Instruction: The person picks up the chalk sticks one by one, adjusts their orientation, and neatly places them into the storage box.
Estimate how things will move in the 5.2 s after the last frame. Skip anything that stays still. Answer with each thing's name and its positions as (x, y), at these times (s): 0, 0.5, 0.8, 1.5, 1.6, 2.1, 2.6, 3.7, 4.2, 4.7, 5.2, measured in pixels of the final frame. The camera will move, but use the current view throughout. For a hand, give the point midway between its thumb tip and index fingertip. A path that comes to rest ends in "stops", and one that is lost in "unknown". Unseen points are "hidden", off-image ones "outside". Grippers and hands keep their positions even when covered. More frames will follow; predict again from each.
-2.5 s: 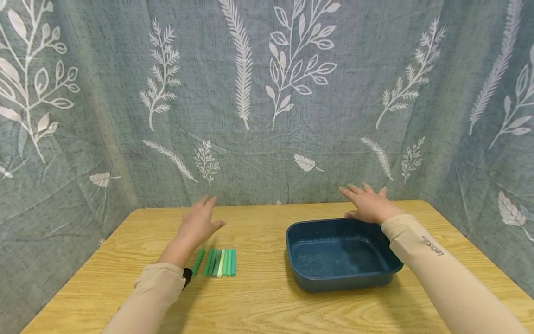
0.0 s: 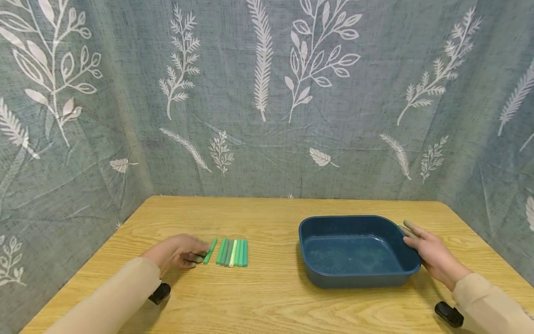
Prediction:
green chalk stick: (210, 251) (208, 252) (208, 252) (211, 246) (212, 246) (215, 242) (229, 236) (290, 218) (315, 218) (337, 218) (356, 223)
left hand: (202, 246) (204, 248) (203, 247) (206, 241) (206, 240) (206, 234) (217, 228) (279, 212) (304, 213) (326, 213) (344, 217)

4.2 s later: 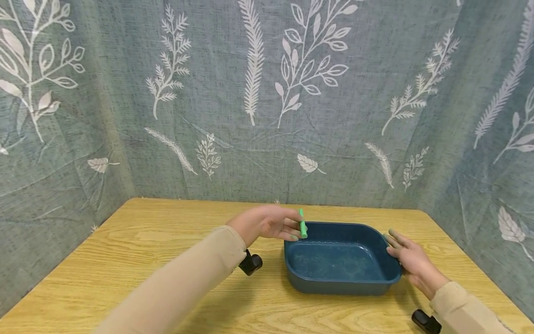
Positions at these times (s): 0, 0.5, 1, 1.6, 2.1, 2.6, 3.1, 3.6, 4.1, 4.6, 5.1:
green chalk stick: (303, 224) (324, 224) (343, 229) (363, 230) (369, 246) (374, 251) (380, 257) (376, 266) stops
left hand: (292, 219) (313, 219) (331, 223) (350, 226) (357, 241) (363, 247) (365, 253) (360, 245) (332, 226) (303, 229) (281, 231)

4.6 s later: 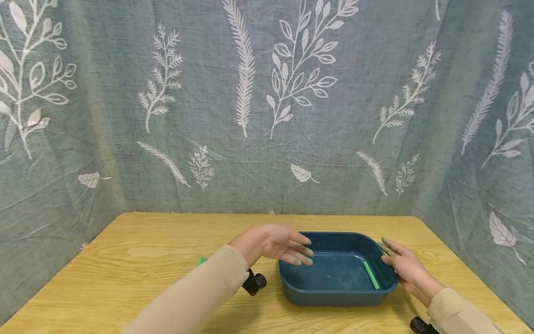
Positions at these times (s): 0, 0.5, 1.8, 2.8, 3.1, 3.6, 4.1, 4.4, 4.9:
left hand: (297, 239) (275, 241) (223, 245) (181, 253) (181, 256) (190, 263) stops

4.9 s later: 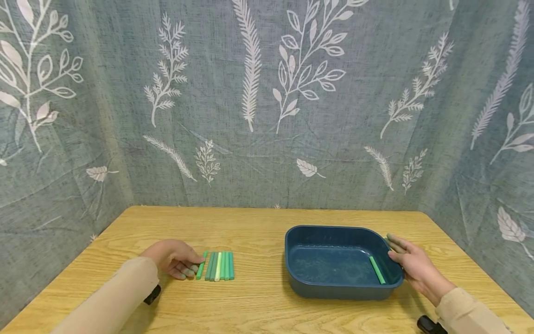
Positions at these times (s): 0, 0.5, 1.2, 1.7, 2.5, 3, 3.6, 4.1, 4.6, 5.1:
green chalk stick: (201, 265) (200, 268) (197, 266) (193, 260) (209, 255) (225, 258) (251, 256) (274, 256) (303, 247) (324, 242)
left hand: (196, 260) (196, 261) (193, 260) (187, 251) (197, 246) (220, 250) (243, 247) (264, 246) (292, 242) (314, 236)

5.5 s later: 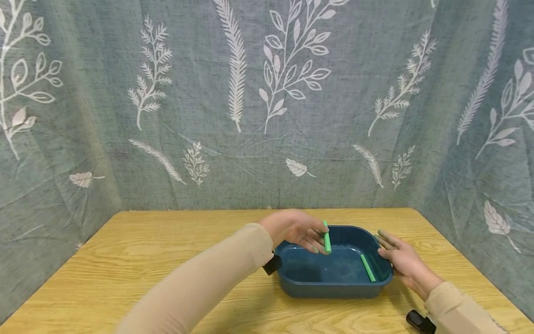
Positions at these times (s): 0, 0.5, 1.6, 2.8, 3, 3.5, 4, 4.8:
green chalk stick: (327, 238) (341, 239) (358, 267) (365, 269) stops
left hand: (317, 233) (330, 233) (346, 258) (332, 229) (322, 229) (290, 226) (265, 232) (228, 231)

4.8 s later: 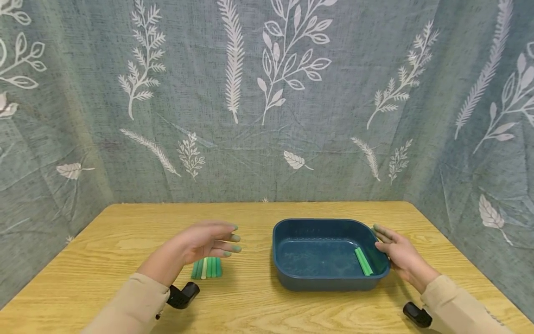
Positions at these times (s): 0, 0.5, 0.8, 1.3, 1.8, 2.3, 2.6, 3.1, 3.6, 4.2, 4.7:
dark green chalk stick: (195, 270) (195, 270) (195, 270) (195, 270) (195, 270) (195, 270) (194, 267) (190, 268) (186, 268) (181, 269) hidden
left hand: (225, 225) (197, 233) (184, 237) (181, 249) (184, 255) (185, 256) (189, 260) (185, 262) stops

